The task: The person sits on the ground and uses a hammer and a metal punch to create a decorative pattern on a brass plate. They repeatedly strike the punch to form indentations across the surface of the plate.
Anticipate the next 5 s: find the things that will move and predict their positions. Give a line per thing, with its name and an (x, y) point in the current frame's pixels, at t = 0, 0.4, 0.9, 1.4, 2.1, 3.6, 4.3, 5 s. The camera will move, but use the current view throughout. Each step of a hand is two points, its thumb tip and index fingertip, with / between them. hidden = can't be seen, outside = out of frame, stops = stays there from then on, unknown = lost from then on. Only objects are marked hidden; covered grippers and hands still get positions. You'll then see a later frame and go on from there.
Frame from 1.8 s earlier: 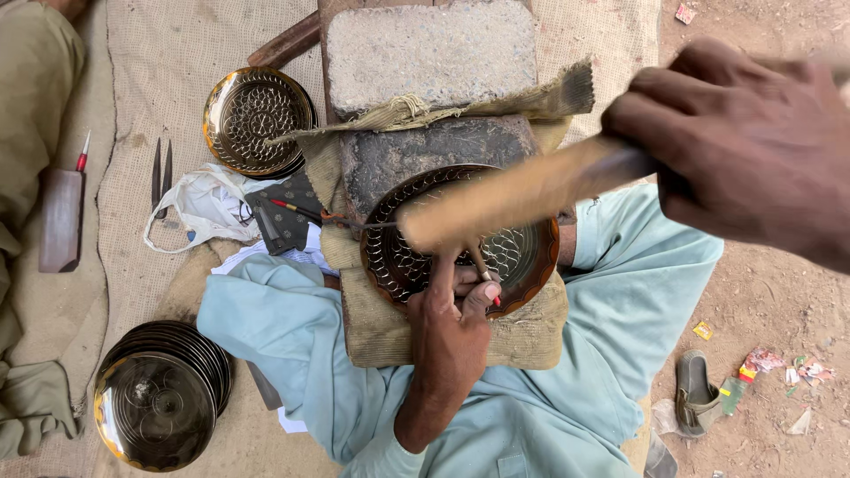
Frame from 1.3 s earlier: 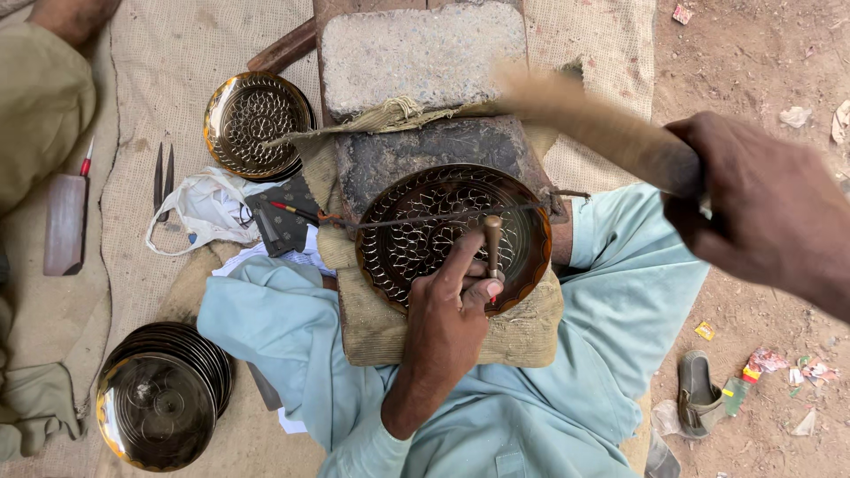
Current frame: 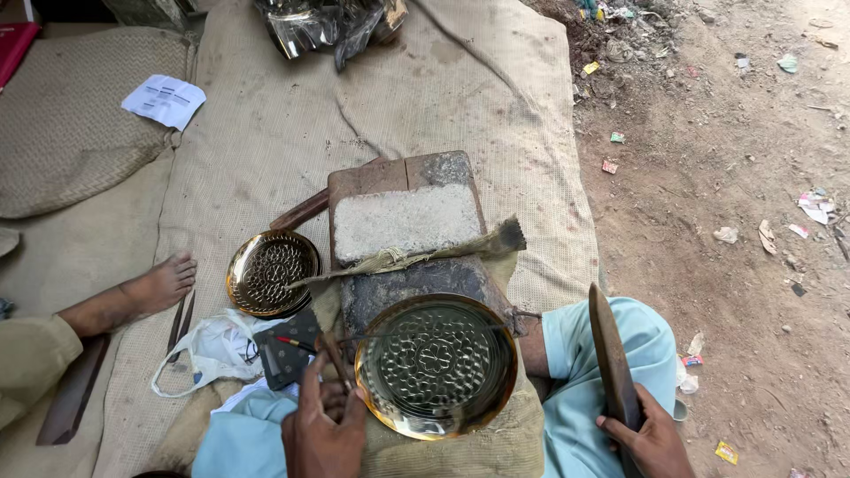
wooden striking stick: (615, 376) (658, 383) (631, 412) (603, 391) (476, 336) (628, 457) (547, 348) (497, 304)
metal punch with red tip: (339, 368) (344, 328) (507, 390) (495, 380) (433, 390) (506, 394) (455, 385) (453, 380)
patterned brass plate: (436, 366) (436, 366) (479, 339) (481, 332) (485, 338) (494, 332) (483, 336) (477, 340)
left hand: (362, 387)/(326, 350) (375, 352)/(343, 312) (482, 406)/(518, 370) (481, 397)/(503, 357) (456, 400)/(415, 370) (489, 406)/(528, 372) (466, 403)/(449, 365) (469, 400)/(441, 358)
right hand: (596, 419)/(608, 391) (623, 417)/(641, 401) (618, 462)/(639, 421) (639, 441)/(641, 398) (547, 345)/(526, 318) outside/(645, 462) (612, 372)/(591, 318) (601, 338)/(589, 313)

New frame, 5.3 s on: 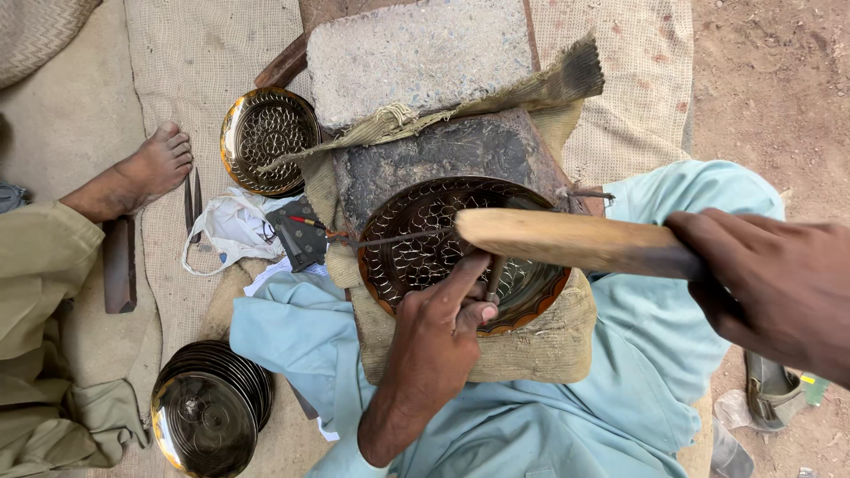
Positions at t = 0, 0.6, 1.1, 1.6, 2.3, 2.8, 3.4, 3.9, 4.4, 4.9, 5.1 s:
wooden striking stick: (604, 246) (652, 320) (712, 255) (549, 206) (533, 176) (627, 243) (666, 297) (669, 250) (606, 217) (509, 190) (549, 191)
metal punch with red tip: (494, 279) (538, 304) (531, 299) (437, 298) (461, 281) (499, 281) (530, 300) (521, 288) (470, 286) (456, 287) (471, 284)
left hand: (489, 304)/(492, 242) (501, 321)/(552, 278) (488, 309)/(547, 262) (473, 306)/(432, 284) (484, 304)/(452, 259) (494, 305)/(493, 245) (503, 317)/(538, 268) (493, 304)/(532, 249) (484, 303)/(458, 257) (480, 300)/(436, 267) (487, 299)/(459, 263)
right hand: (688, 290)/(680, 235) (672, 348)/(680, 309) (698, 292)/(713, 254) (654, 215)/(617, 160) (669, 199)/(636, 151) (737, 275)/(704, 216) (709, 326)/(729, 282) (731, 265)/(734, 224) (727, 220)/(667, 164) (612, 147)/(544, 116) (659, 158)/(597, 129)

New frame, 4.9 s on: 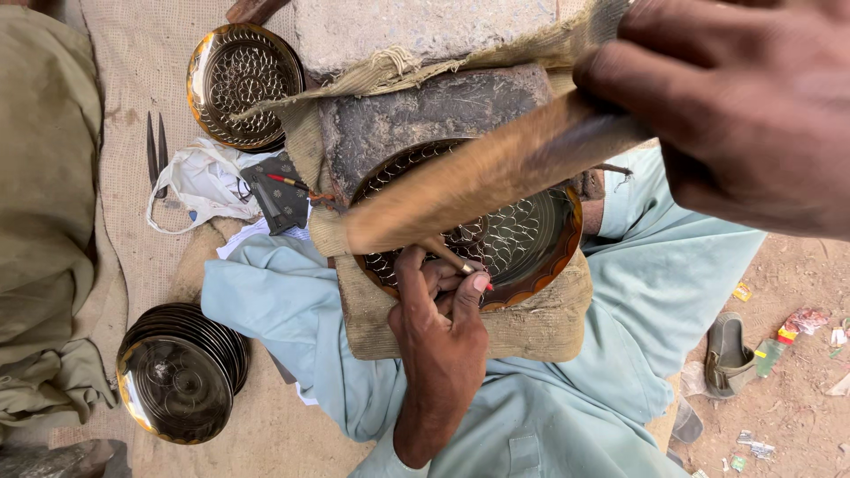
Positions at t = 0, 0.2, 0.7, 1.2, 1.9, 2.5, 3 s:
wooden striking stick: (531, 157) (568, 162) (691, 212) (686, 286) (670, 225) (562, 163) (562, 160)
metal punch with red tip: (454, 260) (471, 257) (524, 253) (561, 293) (524, 269) (452, 259) (475, 258)
left hand: (479, 275)/(434, 237) (487, 275)/(459, 235) (504, 284)/(521, 221) (513, 305)/(577, 260) (508, 281)/(546, 226) (486, 274)/(436, 240) (492, 273)/(453, 221)
right hand: (655, 115)/(587, 71) (695, 133)/(634, 95) (745, 240)/(732, 191) (710, 288)/(724, 252) (750, 226)/(731, 180) (682, 150)/(623, 102) (697, 130)/(623, 92)

